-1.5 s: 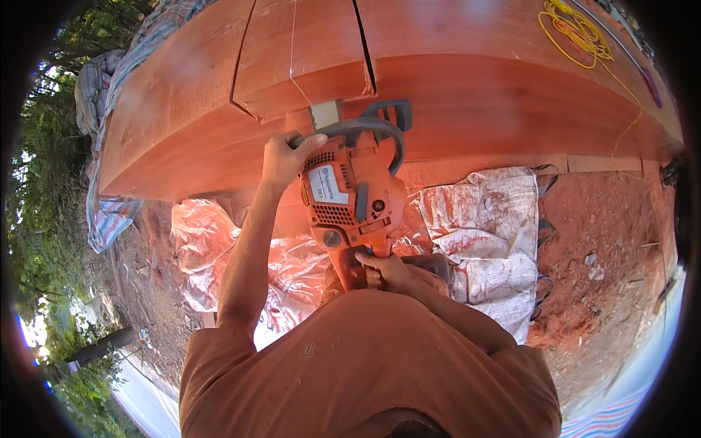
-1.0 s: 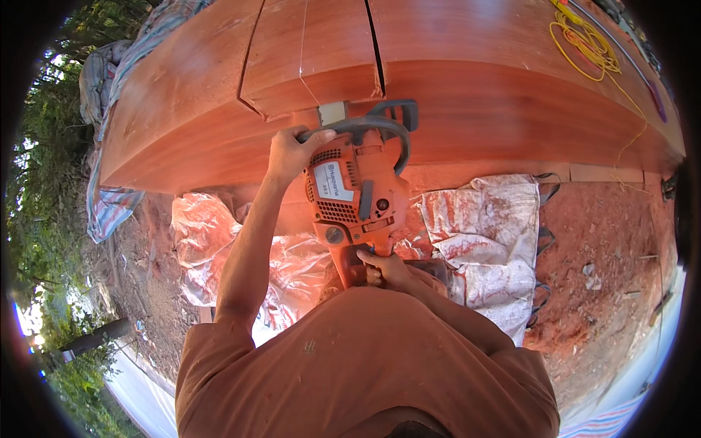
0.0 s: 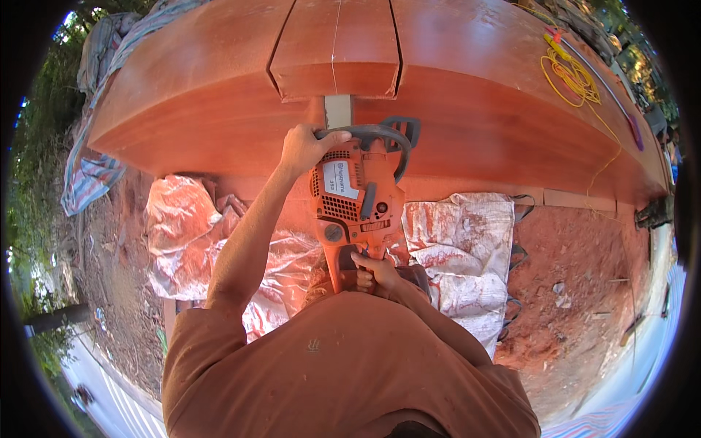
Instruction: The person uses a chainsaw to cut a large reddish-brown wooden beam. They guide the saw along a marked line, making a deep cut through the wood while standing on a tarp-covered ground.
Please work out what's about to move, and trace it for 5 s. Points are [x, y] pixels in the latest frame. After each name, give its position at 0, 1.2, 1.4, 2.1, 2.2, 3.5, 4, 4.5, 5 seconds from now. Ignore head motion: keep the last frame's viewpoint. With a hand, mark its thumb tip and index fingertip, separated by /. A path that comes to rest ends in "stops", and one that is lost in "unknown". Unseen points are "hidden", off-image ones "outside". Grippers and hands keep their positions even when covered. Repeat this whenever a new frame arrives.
orange Husqvarna chainsaw: [358, 186] [365, 223] [361, 206] [351, 170] [351, 176] [354, 192] [350, 170] [344, 192] [348, 220]
left hand: [348, 137]/[325, 148] [345, 174]/[321, 189] [343, 156]/[318, 171] [340, 120]/[317, 134] [338, 124]/[317, 138] [340, 140]/[316, 154] [341, 118]/[316, 132] [332, 140]/[308, 154] [333, 168]/[308, 183]
right hand: [354, 251]/[367, 268] [367, 288]/[381, 302] [361, 273]/[375, 286] [346, 233]/[357, 250] [345, 241]/[358, 258] [352, 258]/[365, 274] [343, 237]/[357, 253] [338, 263]/[351, 277] [346, 289]/[362, 302]

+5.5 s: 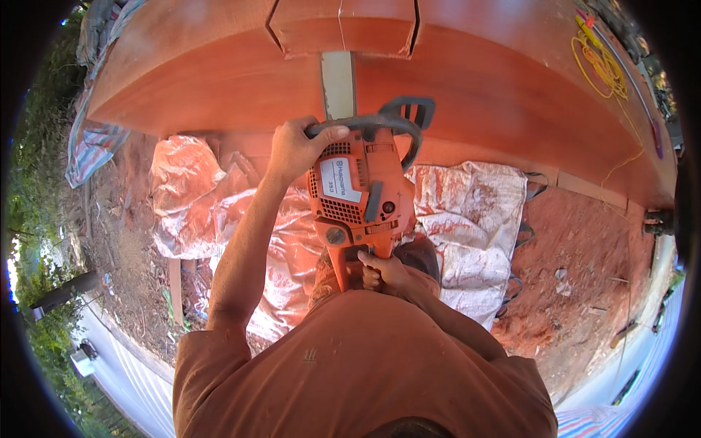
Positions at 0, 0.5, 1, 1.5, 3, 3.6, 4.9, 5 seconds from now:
orange Husqvarna chainsaw: [360, 183] [372, 145] [392, 166] [391, 145] [394, 149] [400, 142] [386, 126] [385, 127]
left hand: [345, 131]/[320, 145] [361, 89]/[335, 104] [375, 116]/[349, 125] [376, 96]/[348, 110] [367, 101]/[347, 114] [374, 93]/[351, 110] [361, 75]/[340, 94] [359, 74]/[339, 93]
right hand: [362, 252]/[369, 265] [369, 213]/[378, 230] [400, 235]/[402, 245] [402, 216]/[408, 228] [414, 216]/[425, 229] [420, 209]/[436, 222] [400, 198]/[417, 211] [399, 198]/[415, 210]

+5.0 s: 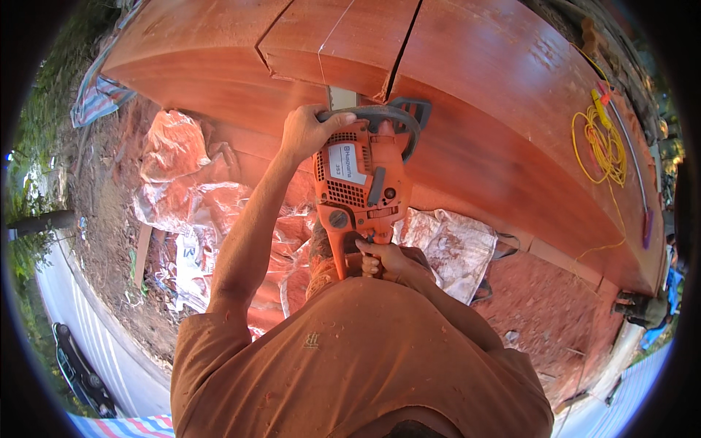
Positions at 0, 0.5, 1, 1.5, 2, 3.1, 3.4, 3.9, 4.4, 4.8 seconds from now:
orange Husqvarna chainsaw: [364, 173] [355, 166] [347, 167] [335, 169] [334, 169] [329, 167] stops
left hand: [352, 118]/[330, 128] [346, 112]/[323, 121] [341, 113]/[319, 122] [330, 115]/[311, 123] [330, 114]/[311, 122] [331, 111]/[306, 119] [331, 114]/[312, 117] [324, 114]/[304, 120] [327, 110]/[307, 113] [330, 124]/[316, 120]
right hand: [359, 240]/[371, 254] [346, 234]/[359, 249] [333, 236]/[344, 250] [318, 235]/[329, 251] [316, 235]/[320, 245] [309, 230]/[310, 237] [306, 229]/[308, 235] [304, 228]/[305, 239] [303, 224]/[303, 234] [299, 235]/[300, 244]

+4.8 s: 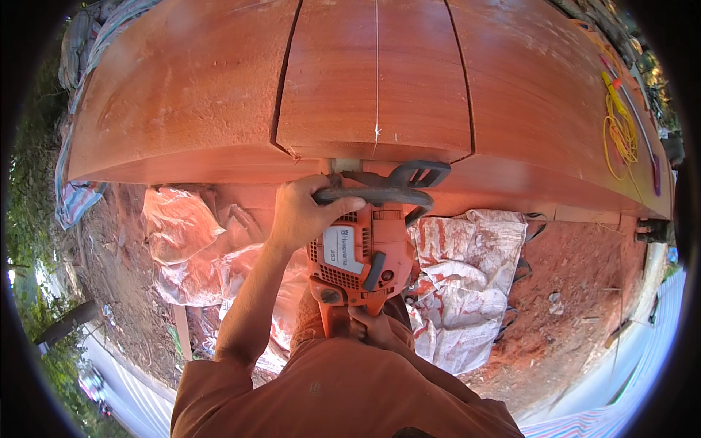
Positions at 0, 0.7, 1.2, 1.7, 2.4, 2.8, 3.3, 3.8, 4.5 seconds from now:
orange Husqvarna chainsaw: [361, 243] [361, 255] [358, 256] [354, 243] [350, 243] stops
left hand: [358, 204]/[337, 199] [362, 226]/[329, 216] [358, 222]/[323, 215] [359, 209]/[329, 205] [354, 201]/[328, 193] [358, 202]/[335, 193] [356, 215]/[321, 206] [359, 216]/[334, 204] [351, 204]/[330, 194]
right hand: [351, 307]/[354, 313] [350, 329]/[351, 332] [346, 327]/[351, 331] [345, 314]/[348, 321] [337, 310]/[340, 317] [338, 309]/[340, 317] [338, 315]/[338, 320] [339, 316]/[341, 320] [337, 311]/[338, 316]

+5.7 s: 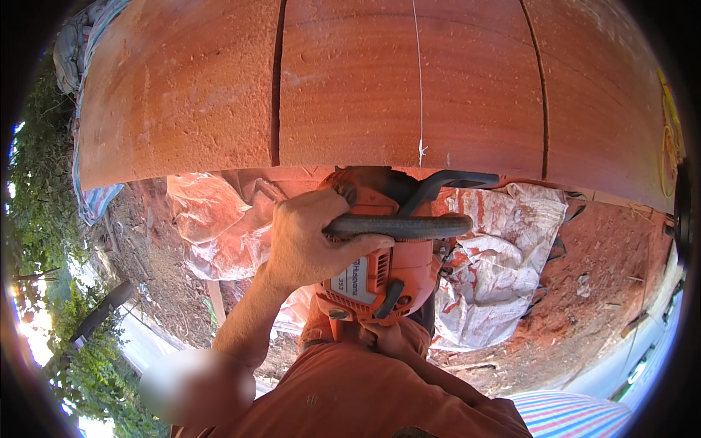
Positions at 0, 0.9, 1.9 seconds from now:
left hand: [383, 244]/[335, 232] [374, 244]/[350, 222] [373, 243]/[348, 224]

